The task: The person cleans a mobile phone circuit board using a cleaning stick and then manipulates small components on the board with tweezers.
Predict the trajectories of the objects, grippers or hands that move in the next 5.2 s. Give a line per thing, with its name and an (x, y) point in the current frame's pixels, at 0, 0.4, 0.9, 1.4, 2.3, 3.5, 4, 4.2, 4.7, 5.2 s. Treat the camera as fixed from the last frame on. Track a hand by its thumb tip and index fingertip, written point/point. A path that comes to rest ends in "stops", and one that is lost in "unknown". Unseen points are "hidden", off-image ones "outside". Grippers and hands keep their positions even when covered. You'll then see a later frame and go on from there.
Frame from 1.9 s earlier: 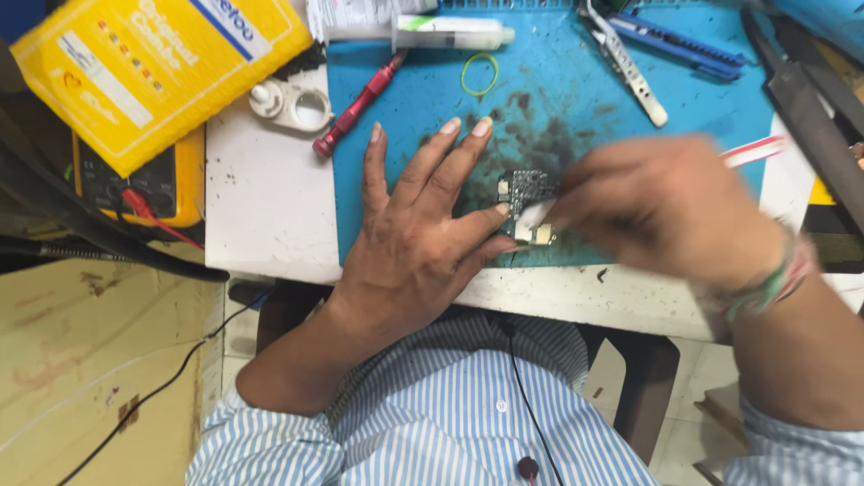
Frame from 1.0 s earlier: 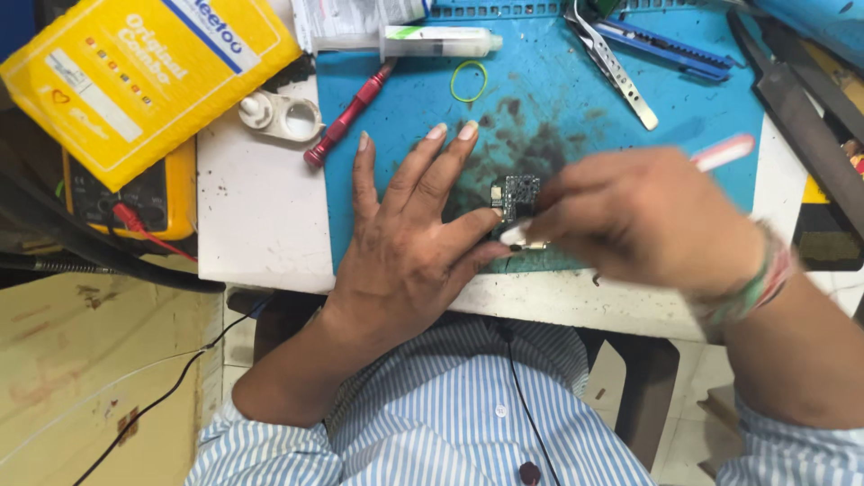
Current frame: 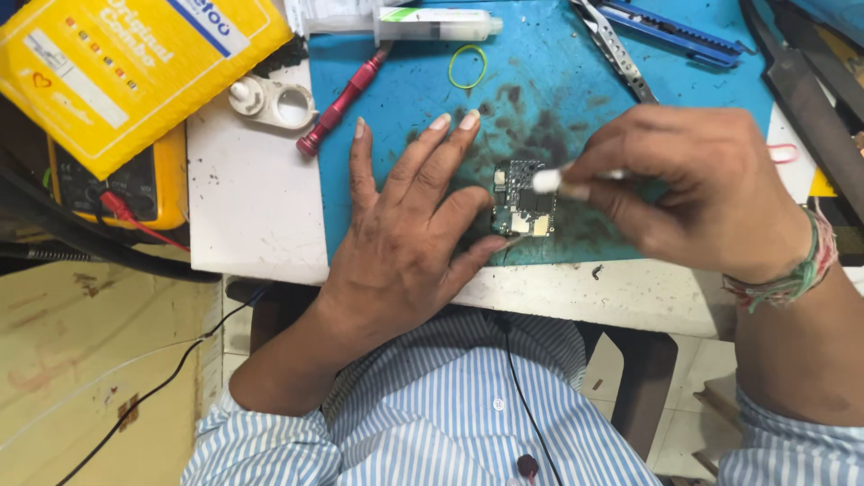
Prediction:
red and white cleaning brush: (661, 167) (646, 210) (661, 177) (647, 178) (656, 160) hidden (742, 96) stops
curved metal tweezers: (617, 57) (617, 57) (617, 57) (617, 57) (617, 57) (619, 64) (664, 91) (682, 113) (625, 181) (610, 194)
left hand: (501, 247)/(478, 210) (479, 226)/(480, 188) (505, 253)/(493, 179) (511, 257)/(496, 184) (511, 256)/(498, 181) (510, 254)/(502, 175) (500, 242)/(498, 175) (503, 250)/(496, 177) (505, 254)/(496, 177) unknown
right hand: (588, 199)/(582, 184) (589, 244)/(577, 231) (588, 209)/(583, 192) (573, 215)/(557, 201) (560, 211)/(536, 196) (648, 116)/(664, 96) (645, 130)/(660, 115) (637, 123)/(648, 108) (570, 200)/(564, 174) (560, 207)/(563, 187)

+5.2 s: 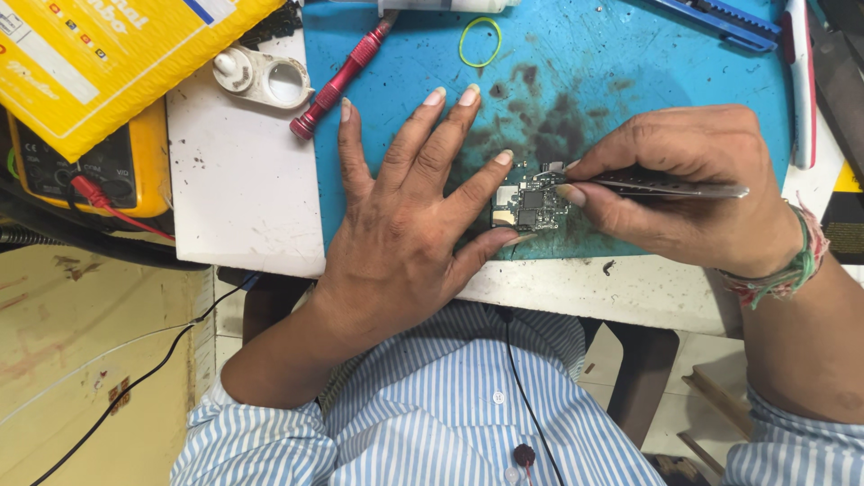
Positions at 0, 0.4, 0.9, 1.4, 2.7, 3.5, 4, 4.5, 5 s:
small green circuit board: (531, 199) (530, 199) (530, 200) (535, 202) (525, 178) (519, 181) stops
curved metal tweezers: (645, 186) (644, 188) (648, 189) (653, 179) (661, 159) (625, 207) (638, 189) (629, 188) (628, 184)
right hand: (578, 195)/(583, 173) (577, 197)/(582, 175) (578, 197)/(586, 175) (584, 183)/(595, 166) (601, 155)/(612, 142) (564, 202)/(578, 176) (563, 185)/(578, 158) (568, 188)/(581, 160) (579, 179)/(584, 155)

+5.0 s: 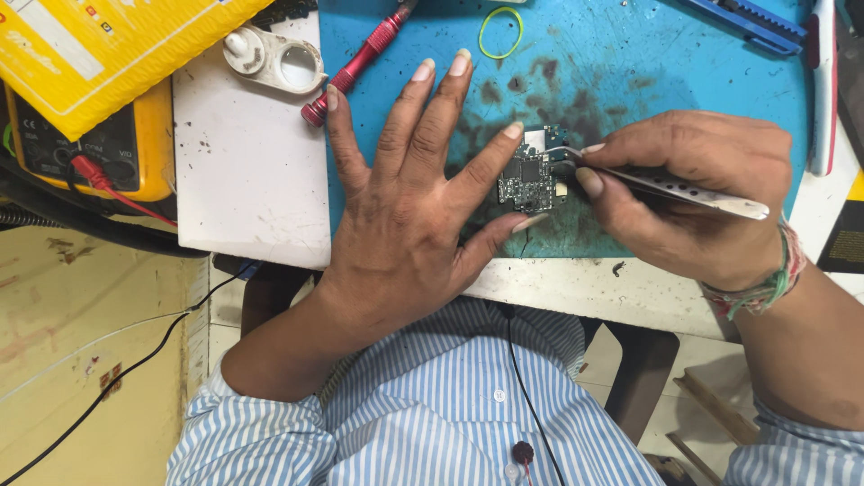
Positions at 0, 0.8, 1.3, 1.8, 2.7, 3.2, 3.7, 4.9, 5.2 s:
left hand: (528, 227)/(514, 141) (526, 221)/(513, 148) (524, 223)/(512, 148) (526, 223)/(510, 150) (523, 221)/(511, 147) (524, 216)/(512, 142) stops

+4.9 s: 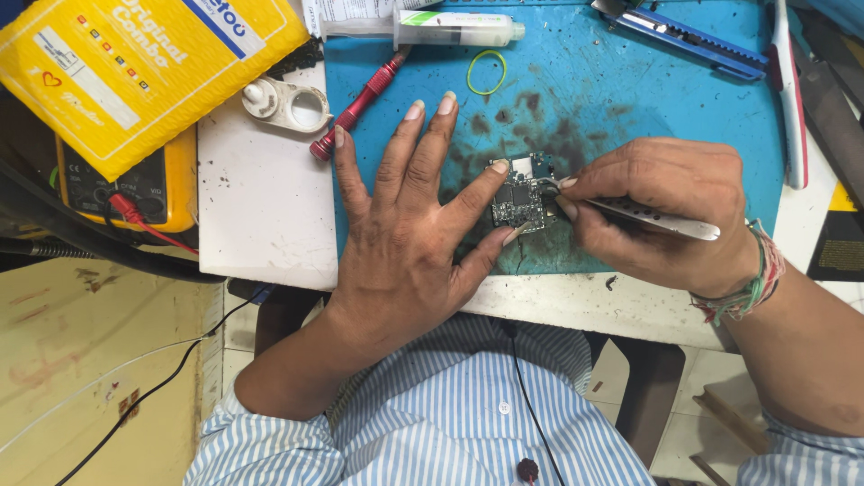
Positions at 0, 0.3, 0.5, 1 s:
curved metal tweezers: (630, 211) (629, 207) (630, 207) (628, 173)
right hand: (574, 209)/(574, 186) (575, 209)/(577, 187) (571, 208)/(571, 186) (580, 178)/(585, 140)

